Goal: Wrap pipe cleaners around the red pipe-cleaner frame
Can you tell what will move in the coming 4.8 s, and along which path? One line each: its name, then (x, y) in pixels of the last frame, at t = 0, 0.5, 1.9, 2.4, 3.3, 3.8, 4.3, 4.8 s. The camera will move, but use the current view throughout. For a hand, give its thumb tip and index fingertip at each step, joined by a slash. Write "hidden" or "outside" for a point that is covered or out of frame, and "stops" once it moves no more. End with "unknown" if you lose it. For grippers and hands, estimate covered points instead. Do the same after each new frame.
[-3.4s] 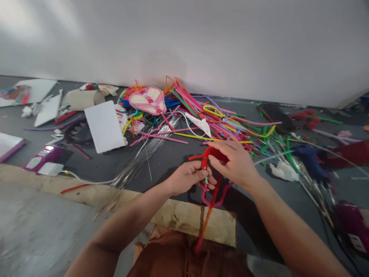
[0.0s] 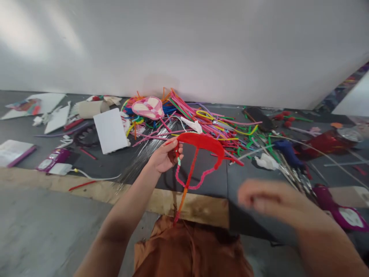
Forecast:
red and pink pipe-cleaner frame: (193, 165) (203, 156) (214, 162) (207, 162) (207, 163) (204, 162) (204, 169) (209, 166)
left hand: (179, 142)/(179, 140) (183, 139)/(183, 137) (193, 146)/(195, 141) (189, 143)/(190, 139) (189, 143)/(190, 139) (186, 142)/(187, 139) (182, 139)/(188, 142) (206, 180)/(210, 164)

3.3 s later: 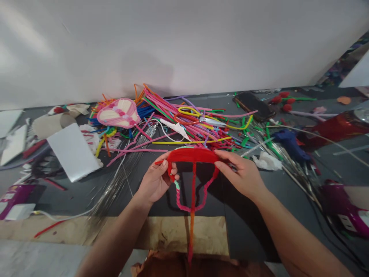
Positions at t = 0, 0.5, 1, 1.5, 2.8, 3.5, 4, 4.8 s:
red and pink pipe-cleaner frame: (194, 185) (190, 182) (192, 190) (196, 188) (196, 187) (196, 181) (196, 182) (202, 170)
left hand: (169, 162)/(170, 154) (166, 158)/(168, 154) (160, 156)/(169, 158) (194, 212)/(199, 185) (207, 204)/(200, 186) (201, 201)/(194, 185) (183, 184)/(179, 182) (176, 175)/(175, 167)
right hand: (218, 162)/(213, 152) (219, 163)/(217, 166) (218, 170)/(216, 168) (228, 164)/(223, 160) (216, 180)/(210, 181) (211, 189)/(209, 181) (209, 188)/(208, 182) (199, 203)/(194, 191)

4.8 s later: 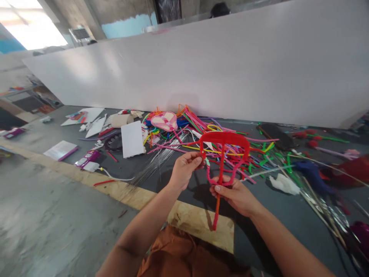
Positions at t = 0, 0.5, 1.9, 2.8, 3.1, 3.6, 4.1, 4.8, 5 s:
red and pink pipe-cleaner frame: (222, 162) (222, 163) (221, 164) (221, 163) (221, 162) (217, 164) (209, 171) (206, 187) (209, 190)
left hand: (204, 158)/(202, 156) (205, 158)/(204, 159) (207, 155)/(204, 159) (208, 156)/(206, 162) (205, 158)/(205, 160) (205, 161)/(210, 155) (192, 142)/(188, 129) (219, 169)/(221, 169) (223, 171)/(223, 172)
right hand: (215, 187)/(212, 181) (215, 189)/(212, 183) (211, 188)/(208, 183) (213, 187)/(209, 183) (213, 186)/(210, 182) (211, 187)/(208, 185) (207, 194)/(204, 193) (229, 171)/(223, 168) (232, 167)/(227, 169)

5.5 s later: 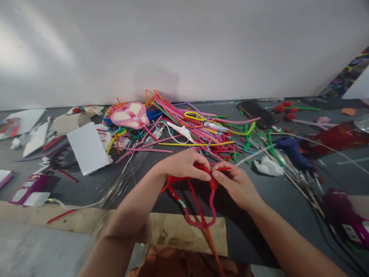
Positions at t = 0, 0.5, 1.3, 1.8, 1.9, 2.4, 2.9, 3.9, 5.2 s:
red and pink pipe-cleaner frame: (195, 200) (197, 199) (198, 198) (197, 193) (195, 194) (193, 191) (194, 196) (194, 196) (195, 200)
scissors with yellow and red handles: (201, 121) (201, 121) (201, 121) (201, 121) (201, 121) (201, 121) (201, 121) (202, 119) (241, 205)
left hand: (211, 181)/(208, 177) (211, 180)/(209, 175) (210, 176)/(208, 173) (206, 165)/(205, 165) (206, 165)/(204, 166) (199, 159)/(198, 154) (158, 180)/(161, 169) (161, 198)/(162, 190) (190, 180)/(192, 162)
right hand: (212, 171)/(212, 174) (214, 170)/(213, 171) (215, 166)/(213, 169) (216, 176)/(217, 176) (209, 184)/(207, 185) (226, 160)/(224, 156) (231, 150)/(226, 145) (206, 126)/(206, 124) (222, 172)/(216, 155)

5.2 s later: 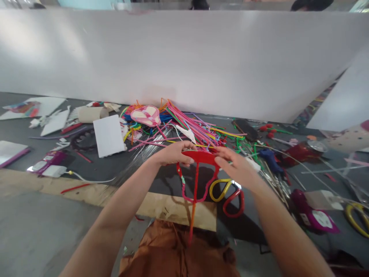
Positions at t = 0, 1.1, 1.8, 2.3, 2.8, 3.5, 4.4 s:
left hand: (195, 162)/(196, 152) (205, 159)/(201, 164) (180, 162)/(182, 160) (176, 161)/(179, 159) stops
right hand: (218, 160)/(215, 150) (211, 159)/(205, 163) (213, 140)/(209, 140) (215, 126)/(216, 123) unknown

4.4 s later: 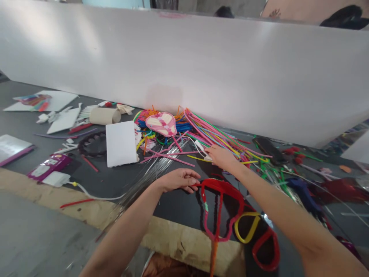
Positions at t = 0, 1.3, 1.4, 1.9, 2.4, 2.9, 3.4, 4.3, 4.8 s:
red and pink pipe-cleaner frame: (220, 212) (220, 212) (220, 212) (220, 213) (220, 212) (221, 210) (222, 212) (230, 208) (232, 208)
bunch of multicolored pipe cleaners: (211, 135) (236, 106) (240, 99) (199, 101) (196, 130) stops
left hand: (199, 181)/(200, 179) (199, 181)/(200, 179) (199, 181)/(200, 178) (198, 182)/(200, 178) (199, 181)/(200, 178) (199, 181)/(200, 177) (199, 188)/(200, 178) (197, 141)/(200, 134) (194, 143)/(198, 138)
right hand: (210, 155)/(204, 152) (247, 127)/(245, 123) (252, 122)/(250, 119) (216, 126)/(218, 115) (221, 157)/(221, 156) (231, 148)/(229, 149) (233, 183)/(229, 181) (249, 182)/(243, 176) (250, 181)/(243, 177)

